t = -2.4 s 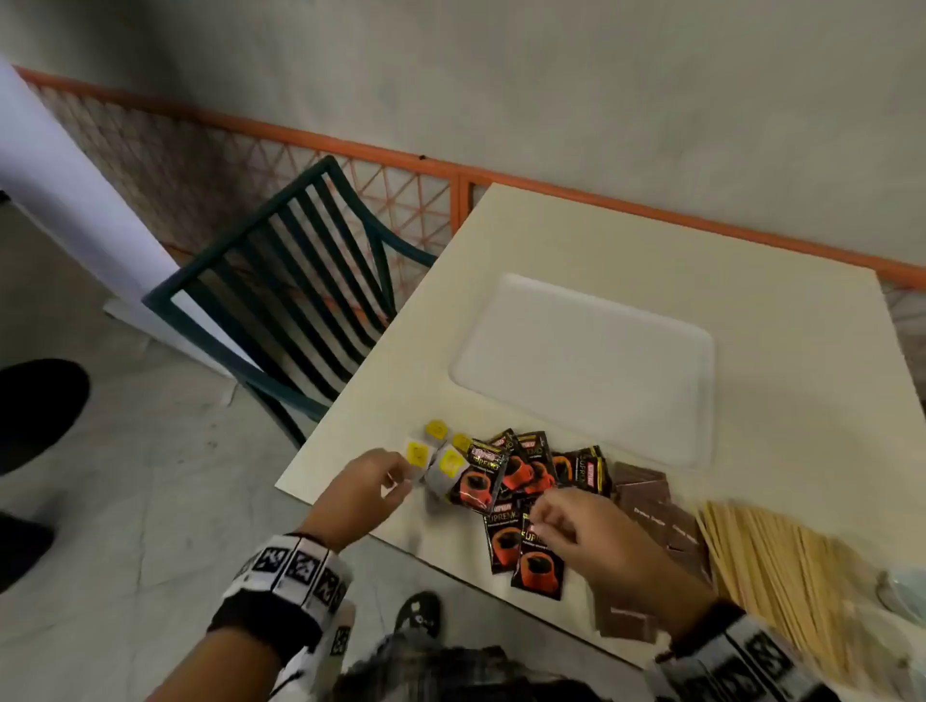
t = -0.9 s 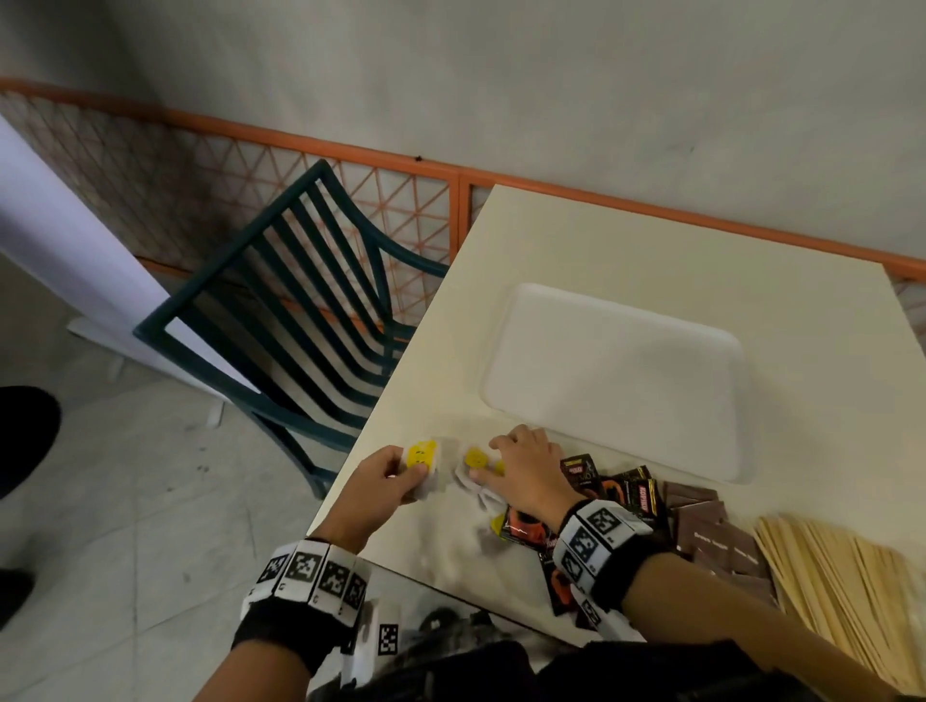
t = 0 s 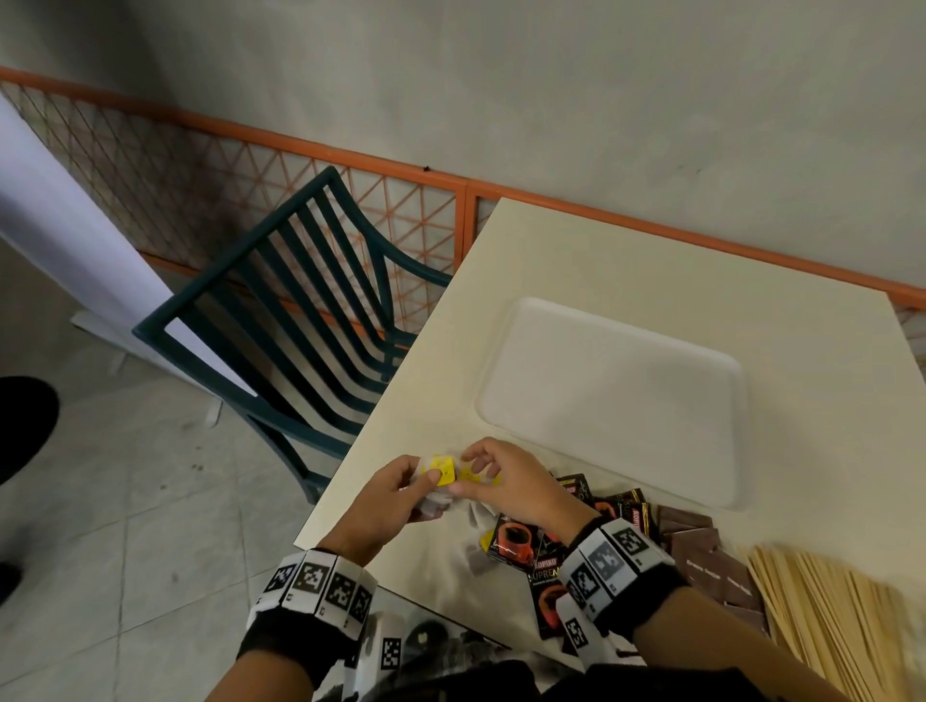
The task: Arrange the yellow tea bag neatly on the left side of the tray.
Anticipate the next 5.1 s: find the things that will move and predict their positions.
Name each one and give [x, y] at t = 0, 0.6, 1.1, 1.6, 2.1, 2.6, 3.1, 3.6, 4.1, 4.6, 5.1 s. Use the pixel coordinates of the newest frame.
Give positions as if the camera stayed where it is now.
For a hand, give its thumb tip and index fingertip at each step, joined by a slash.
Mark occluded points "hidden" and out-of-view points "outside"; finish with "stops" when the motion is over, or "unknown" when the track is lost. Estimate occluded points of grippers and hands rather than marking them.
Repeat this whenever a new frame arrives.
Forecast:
left hand: [437, 470]/[441, 474] [410, 465]/[419, 469] [402, 461]/[409, 471] [446, 466]/[451, 468] [462, 478]/[466, 471] [477, 490]/[461, 456] [475, 468]/[459, 457] [498, 412]/[518, 426] [577, 416]/[581, 395] [622, 411]/[619, 390] [582, 360]/[582, 350]
right hand: [449, 483]/[460, 457] [470, 526]/[475, 477] [476, 490]/[473, 466] [493, 491]/[478, 461] [485, 545]/[478, 496] [503, 496]/[496, 470] [535, 483]/[542, 456] [485, 452]/[496, 418] [563, 454]/[591, 380] [613, 426]/[621, 374] [585, 385]/[593, 378]

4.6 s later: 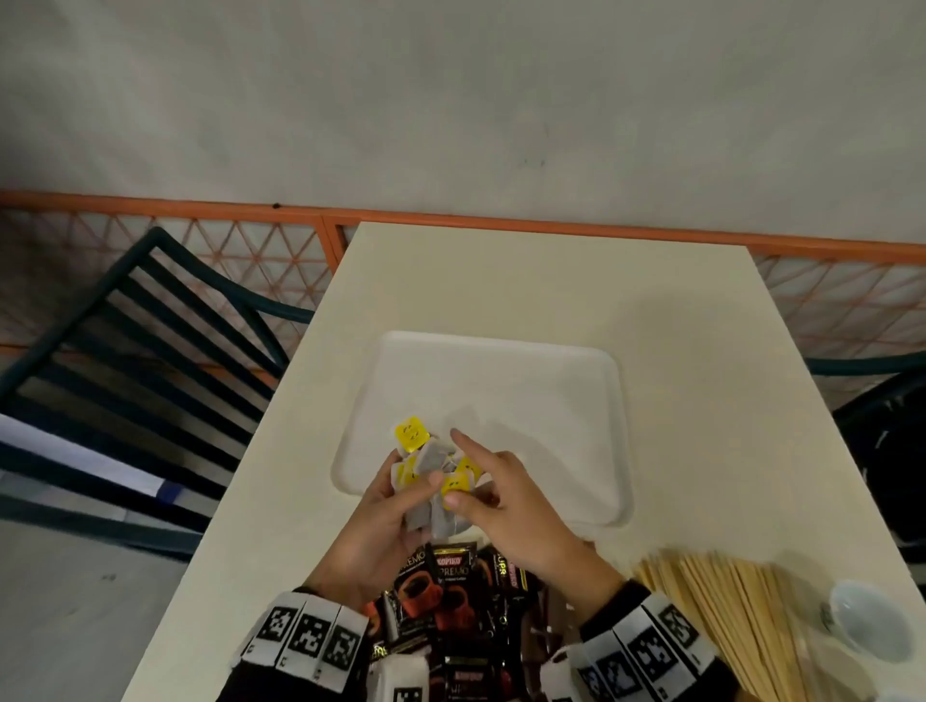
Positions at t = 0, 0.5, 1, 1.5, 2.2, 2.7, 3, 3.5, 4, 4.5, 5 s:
yellow-tagged tea bag: hidden [415, 451] [428, 388] [399, 369] [390, 350] stops
yellow-tagged tea bag: hidden hidden [344, 421] [323, 422] [317, 412] [354, 380] [413, 357] [420, 359] stops
yellow-tagged tea bag: hidden hidden hidden hidden hidden hidden [318, 388] [321, 390] [328, 387] [343, 368] [387, 377]
left hand: [441, 474]/[448, 442] [398, 421]/[405, 404] [324, 414]/[330, 390] [304, 413]/[306, 389] [296, 402]/[300, 380] [317, 376]/[322, 361] [312, 389]/[311, 373] [315, 392]/[311, 374] [324, 390]/[324, 371] [316, 384]/[325, 381] [310, 398]/[321, 393]
right hand: [443, 488]/[447, 423] [412, 445]/[421, 433] [429, 380]/[436, 379] [406, 377]/[400, 365] [387, 360]/[385, 350] [353, 386]/[353, 381] [416, 365]/[421, 355] [427, 398]/[406, 378] [388, 366]/[384, 360] [349, 382]/[351, 377] [380, 370]/[388, 366]

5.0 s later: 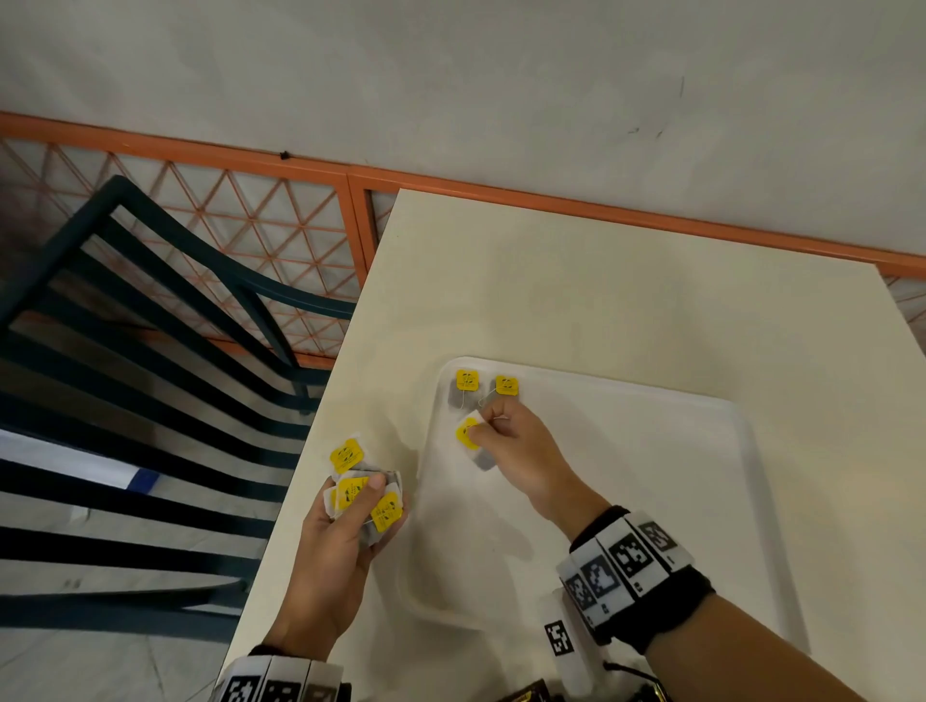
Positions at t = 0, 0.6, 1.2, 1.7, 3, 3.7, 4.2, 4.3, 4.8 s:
yellow-tagged tea bag: [475, 440] [462, 446] [454, 437] hidden [451, 442] stops
yellow-tagged tea bag: [349, 459] [354, 454] [377, 451] [454, 453] [489, 442] stops
yellow-tagged tea bag: [383, 515] [388, 513] [406, 512] [435, 536] [420, 514] [440, 501] stops
yellow-tagged tea bag: hidden hidden hidden hidden [396, 478] [351, 520] [357, 517] [363, 517] [428, 513]
left hand: [381, 487]/[383, 460] [393, 482]/[386, 456] [403, 473]/[408, 457] [443, 493]/[447, 476] [404, 477]/[422, 459] [354, 513]/[364, 486] [357, 513]/[364, 483] [365, 513]/[372, 485] [423, 522]/[423, 508]
right hand: [464, 428]/[479, 428] [467, 465]/[465, 445] [445, 445]/[448, 438] [458, 447]/[455, 447] [425, 519]/[437, 487] [436, 501]/[459, 475] [440, 520]/[429, 501] [438, 519]/[429, 501] [440, 528]/[442, 494]

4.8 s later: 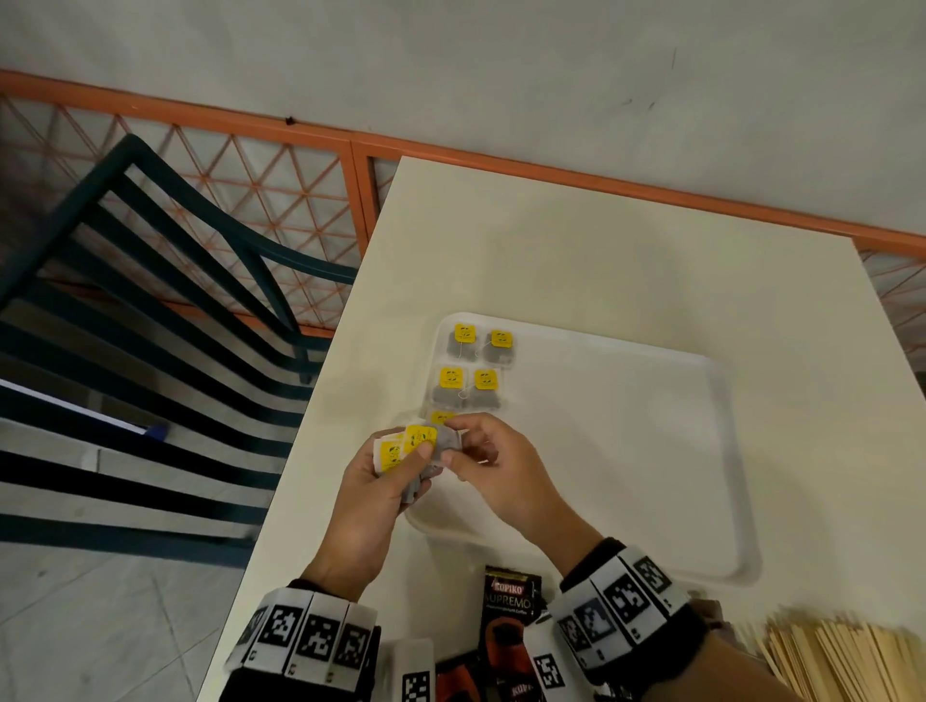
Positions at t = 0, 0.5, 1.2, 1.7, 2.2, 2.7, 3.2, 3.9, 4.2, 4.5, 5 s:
yellow-tagged tea bag: [430, 439] [458, 450] [481, 434] stops
yellow-tagged tea bag: hidden [399, 461] [396, 473] [407, 470] [428, 463] [434, 475] [431, 477] [429, 469] stops
yellow-tagged tea bag: hidden hidden hidden hidden hidden [364, 473] [397, 480] [485, 476] [469, 481] stops
yellow-tagged tea bag: hidden hidden hidden hidden hidden hidden hidden [410, 474] [414, 485] [444, 497] [441, 497]
left hand: [425, 445]/[425, 433] [428, 444]/[432, 441] [410, 445]/[425, 443] [410, 453]/[433, 438] [427, 459]/[444, 447] [363, 467]/[382, 458] [396, 479]/[402, 464] [418, 481]/[402, 444] [419, 492]/[426, 473] [445, 496]/[445, 476] [434, 497]/[433, 455]
right hand: [440, 453]/[442, 424] [470, 463]/[482, 451] [483, 434]/[497, 432] [472, 452]/[472, 428] [430, 468]/[441, 451] [443, 478]/[457, 467] [434, 456]/[450, 461] [490, 473]/[509, 466] [472, 482]/[498, 462] [482, 470]/[509, 457] [549, 506]/[554, 506]

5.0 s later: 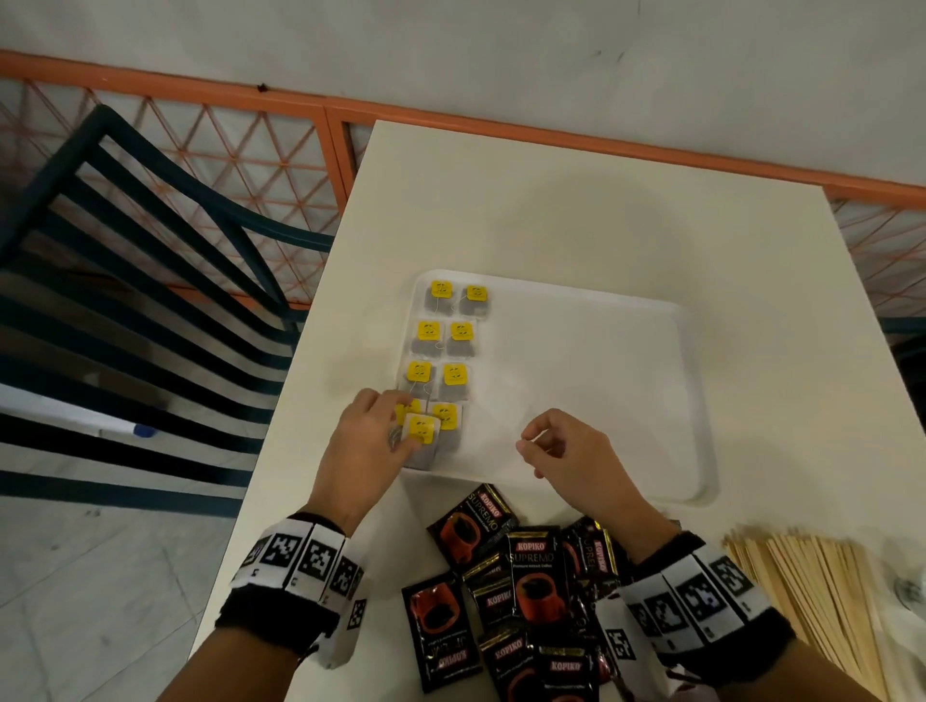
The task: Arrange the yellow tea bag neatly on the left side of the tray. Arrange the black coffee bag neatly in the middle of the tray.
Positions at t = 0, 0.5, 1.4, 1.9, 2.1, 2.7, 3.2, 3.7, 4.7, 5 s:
bunch of black coffee sachets: [521, 591] [522, 605] [423, 611] [451, 600] [440, 574] [498, 619] [414, 595] [383, 575] [435, 630] [416, 643]
left hand: [412, 438]/[410, 400] [501, 636]/[485, 557] [430, 599]/[439, 573] [466, 589]/[482, 576] [462, 575]/[470, 543] [535, 668]/[535, 633] [420, 568]/[441, 553] [384, 543]/[411, 536] [396, 532]/[500, 555] [426, 625]/[476, 567]
right hand: [519, 439]/[523, 440] [538, 600]/[529, 525] outside/[506, 685] [543, 698]/[505, 633] [530, 636]/[494, 602] [482, 628]/[459, 519] [497, 636]/[498, 500] [563, 599]/[554, 519] [455, 593]/[398, 512] [434, 593]/[368, 507]

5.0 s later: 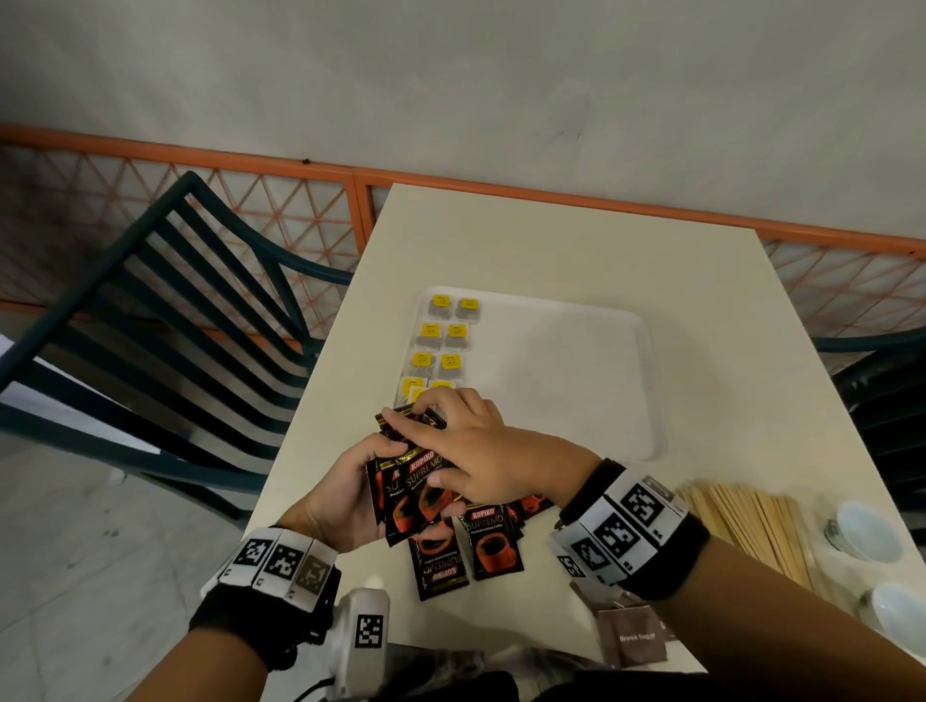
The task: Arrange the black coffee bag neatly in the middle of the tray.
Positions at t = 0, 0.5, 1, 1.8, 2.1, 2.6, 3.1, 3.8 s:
bunch of black coffee sachets: [414, 481] [395, 485] [348, 484] [353, 490] [349, 478] [406, 471] [468, 417] [478, 385]
black coffee sachet: hidden hidden hidden hidden [486, 483] [418, 470] [487, 429] [524, 404]
left hand: [421, 457]/[459, 456] [405, 487]/[435, 478] [354, 475]/[386, 463] [362, 482]/[395, 478] [362, 467]/[386, 467] [405, 447]/[459, 452] [484, 425]/[512, 402] [504, 395]/[494, 371]
right hand: [428, 471]/[383, 405] [410, 474]/[394, 410] [482, 538]/[472, 472] [469, 518]/[451, 471] [482, 483]/[484, 460] [414, 466]/[420, 396] [494, 426]/[512, 420] [525, 399]/[528, 402]

